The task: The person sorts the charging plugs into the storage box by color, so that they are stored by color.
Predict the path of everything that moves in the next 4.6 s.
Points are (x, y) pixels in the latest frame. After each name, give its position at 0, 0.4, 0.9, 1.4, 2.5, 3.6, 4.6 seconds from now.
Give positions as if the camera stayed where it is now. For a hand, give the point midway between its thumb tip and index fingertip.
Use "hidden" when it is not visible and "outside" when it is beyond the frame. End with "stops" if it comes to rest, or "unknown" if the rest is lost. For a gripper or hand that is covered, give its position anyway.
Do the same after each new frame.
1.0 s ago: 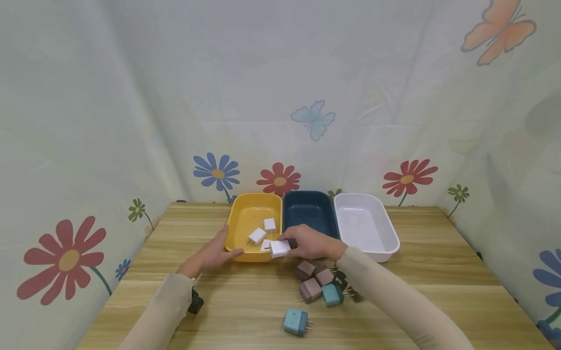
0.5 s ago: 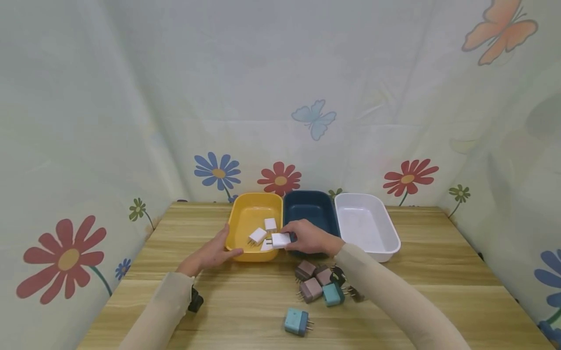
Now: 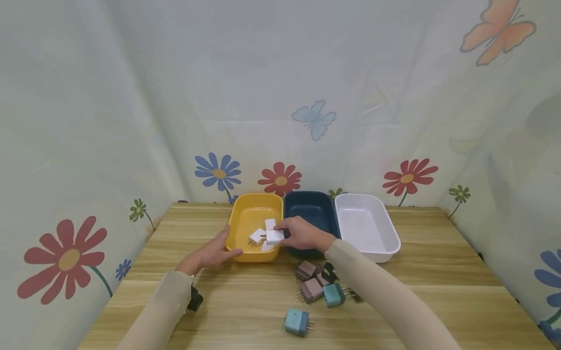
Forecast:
white charging plug: (274, 236) (270, 237) (265, 239) (261, 240) (253, 243) (252, 248) (252, 248)
right hand: (270, 236) (266, 235) (261, 238) (258, 240) (250, 241) (279, 228) (300, 231)

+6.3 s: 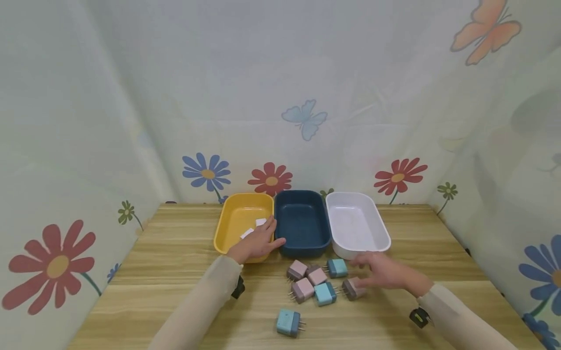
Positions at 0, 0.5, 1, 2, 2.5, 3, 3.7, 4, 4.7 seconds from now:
pink charging plug: (353, 288) (353, 288) (353, 287) (352, 281) (348, 271) (340, 251) (327, 237) (324, 234) (319, 228)
right hand: (344, 272) (350, 282) (348, 283) (347, 279) (342, 269) (334, 253) (322, 239) (319, 236) (314, 230)

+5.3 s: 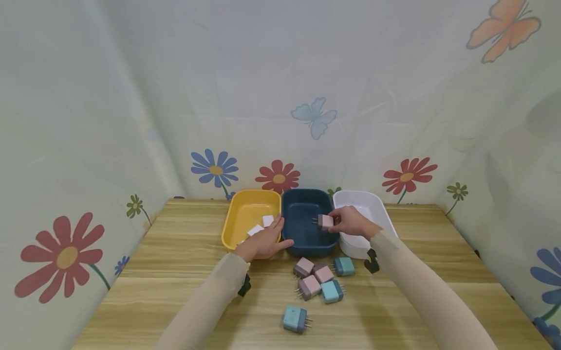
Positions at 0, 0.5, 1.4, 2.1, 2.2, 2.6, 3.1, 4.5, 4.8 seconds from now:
right hand: (321, 224) (319, 221) (317, 216) (317, 215) (317, 215) (319, 211) (323, 216) (320, 265) (318, 270)

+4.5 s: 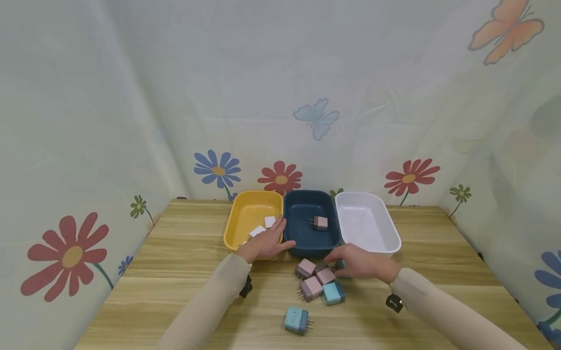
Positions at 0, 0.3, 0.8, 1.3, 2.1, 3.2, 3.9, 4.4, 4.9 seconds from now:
pink charging plug: (325, 275) (325, 275) (325, 276) (324, 275) (324, 274) (323, 274) (323, 250) (323, 240) (319, 232)
right hand: (322, 266) (321, 271) (318, 269) (317, 270) (317, 271) (314, 268) (316, 246) (316, 235) (312, 228)

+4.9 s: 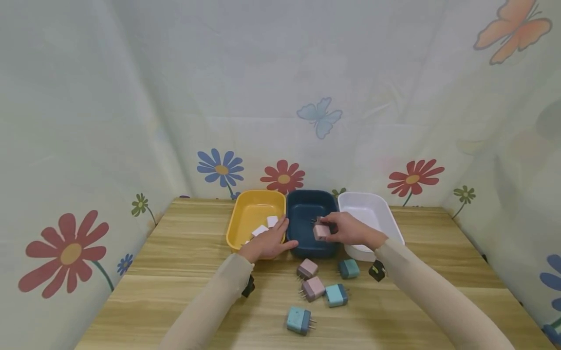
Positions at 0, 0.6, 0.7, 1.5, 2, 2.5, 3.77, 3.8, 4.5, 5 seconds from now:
pink charging plug: (322, 232) (317, 224) (316, 223) (313, 219) (309, 218) (309, 231) stops
right hand: (315, 228) (311, 221) (311, 220) (307, 216) (302, 217) (302, 215) (306, 251) (306, 252) (309, 276) (307, 281)

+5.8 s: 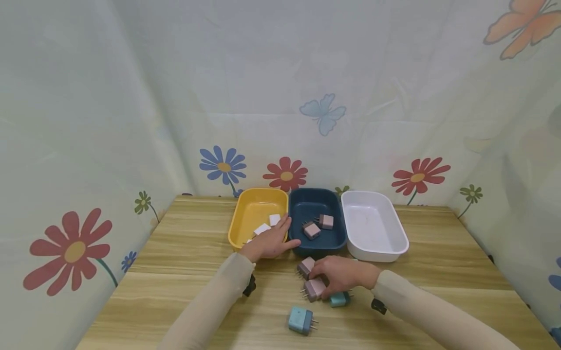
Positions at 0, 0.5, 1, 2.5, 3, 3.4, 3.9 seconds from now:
pink charging plug: (315, 289) (314, 285) (318, 278) (327, 252) (332, 245) (336, 239) (338, 235)
right hand: (308, 286) (308, 282) (310, 276) (320, 251) (325, 244) (327, 238) (330, 234)

